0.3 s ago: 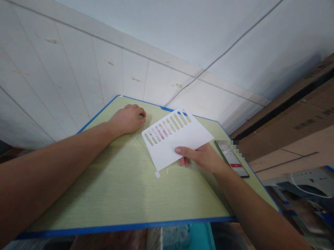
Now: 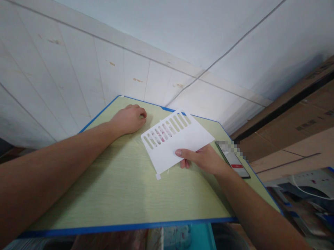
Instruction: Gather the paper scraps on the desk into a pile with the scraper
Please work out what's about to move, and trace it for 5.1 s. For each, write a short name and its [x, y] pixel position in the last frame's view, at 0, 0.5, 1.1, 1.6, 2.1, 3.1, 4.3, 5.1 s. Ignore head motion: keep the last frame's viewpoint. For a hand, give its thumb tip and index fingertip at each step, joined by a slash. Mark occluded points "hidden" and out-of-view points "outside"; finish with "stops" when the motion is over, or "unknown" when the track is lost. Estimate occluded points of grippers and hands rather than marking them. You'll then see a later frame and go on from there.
white slotted plastic scraper: [176, 141] [178, 141] [176, 144] [175, 149] [175, 152] [175, 154] [168, 173] [199, 129]
small white paper scrap: [159, 177] [163, 178] [165, 186] [168, 192] [169, 197] [170, 204] hidden hidden
right hand: [170, 154]/[180, 160] [174, 153]/[179, 152] [172, 159]/[178, 153] [175, 161]/[176, 155] [175, 163]/[175, 155] [175, 164]/[175, 154] [175, 185]/[171, 170] [189, 137]/[195, 147]

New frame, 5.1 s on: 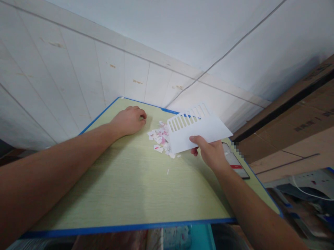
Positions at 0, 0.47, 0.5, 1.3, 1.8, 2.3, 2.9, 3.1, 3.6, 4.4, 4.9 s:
white slotted plastic scraper: [198, 130] [197, 130] [197, 130] [197, 129] [194, 133] [187, 134] [192, 132] [191, 134] [194, 134] [192, 136] [190, 136]
right hand: [188, 137]/[194, 148] [190, 137]/[193, 142] [190, 137]/[193, 142] [190, 137]/[194, 143] [187, 140]/[191, 147] [182, 144]/[188, 152] [184, 142]/[190, 151] [185, 142]/[191, 150] [186, 142]/[190, 147] [187, 144]/[191, 148] [184, 144]/[190, 150]

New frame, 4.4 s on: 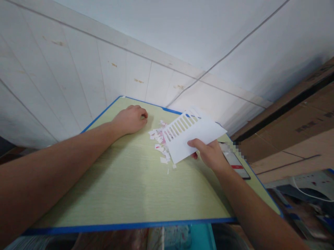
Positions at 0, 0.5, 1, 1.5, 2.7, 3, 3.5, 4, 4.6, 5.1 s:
white slotted plastic scraper: [193, 135] [190, 135] [196, 134] [190, 137] [185, 141] [187, 140] [184, 146] [190, 140] [177, 166] [173, 178]
small white paper scrap: [174, 166] [174, 168] [174, 168] [175, 168] [177, 173] [177, 173] [177, 182] [180, 193] [185, 210] [185, 231]
right hand: [188, 143]/[192, 148] [185, 144]/[191, 150] [190, 141]/[194, 145] [185, 144]/[190, 149] [184, 149]/[188, 150] [186, 147]/[190, 149] [185, 151]/[186, 151] [188, 146]/[192, 148] [181, 177]/[178, 168] [185, 193]/[177, 177]

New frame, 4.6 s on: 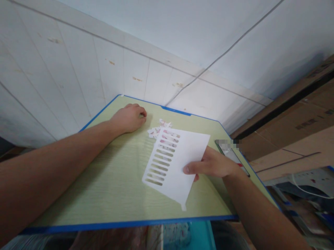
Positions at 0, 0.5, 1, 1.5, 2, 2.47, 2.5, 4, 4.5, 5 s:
white slotted plastic scraper: [176, 165] [172, 176] [187, 139] [178, 149] [167, 159] [160, 167] [160, 167] [162, 162] [175, 143] [185, 138]
small white paper scrap: [184, 208] [184, 228] hidden hidden hidden hidden hidden hidden hidden hidden
right hand: [179, 175]/[177, 166] [183, 191]/[176, 175] [183, 148]/[188, 147] [176, 160]/[179, 154] [165, 176]/[170, 164] [162, 186]/[163, 172] [161, 186]/[162, 173] [163, 177]/[167, 169] [172, 155]/[178, 154] [175, 149]/[183, 156]

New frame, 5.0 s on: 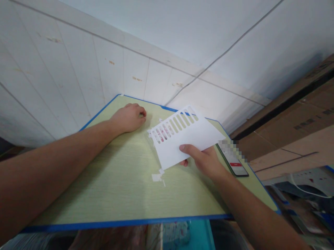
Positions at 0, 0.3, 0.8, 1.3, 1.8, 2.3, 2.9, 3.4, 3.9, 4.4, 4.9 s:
white slotted plastic scraper: [185, 138] [183, 140] [189, 140] [192, 136] [179, 144] [173, 166] [173, 157] [183, 138] [176, 142] [171, 148] [170, 153]
small white paper scrap: hidden hidden [172, 172] [171, 181] [170, 183] [181, 210] hidden hidden hidden hidden hidden
small clump of white paper scraps: [157, 177] [157, 177] [157, 177] [157, 177] [157, 177] [157, 177] [157, 177] [157, 177] [156, 178] [154, 193] [154, 200]
right hand: [175, 148]/[183, 155] [173, 151]/[182, 157] [181, 151]/[189, 150] [184, 146]/[191, 149] [175, 157]/[181, 155] [174, 178]/[173, 166] [173, 168]/[173, 161] [173, 147]/[185, 153] [166, 156]/[177, 156] [164, 165]/[173, 158] [163, 175]/[170, 160]

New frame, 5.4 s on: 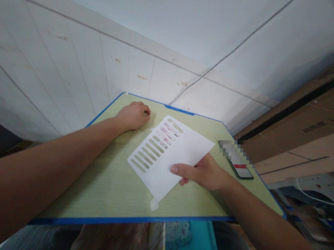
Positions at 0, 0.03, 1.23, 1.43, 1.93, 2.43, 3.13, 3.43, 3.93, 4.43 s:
white slotted plastic scraper: [170, 156] [169, 157] [179, 145] [175, 152] [173, 151] [166, 157] [187, 140] [168, 157] [168, 157] [168, 151]
small clump of white paper scraps: [154, 205] [154, 206] [165, 192] [164, 195] [155, 204] [151, 219] hidden hidden hidden hidden
right hand: [164, 180]/[169, 163] [163, 181]/[168, 164] [171, 157]/[178, 160] [169, 163]/[173, 160] [164, 170]/[172, 163] [159, 183]/[165, 170] [177, 148]/[185, 151] [165, 168]/[170, 163] [163, 166]/[169, 166] [161, 169]/[168, 164]

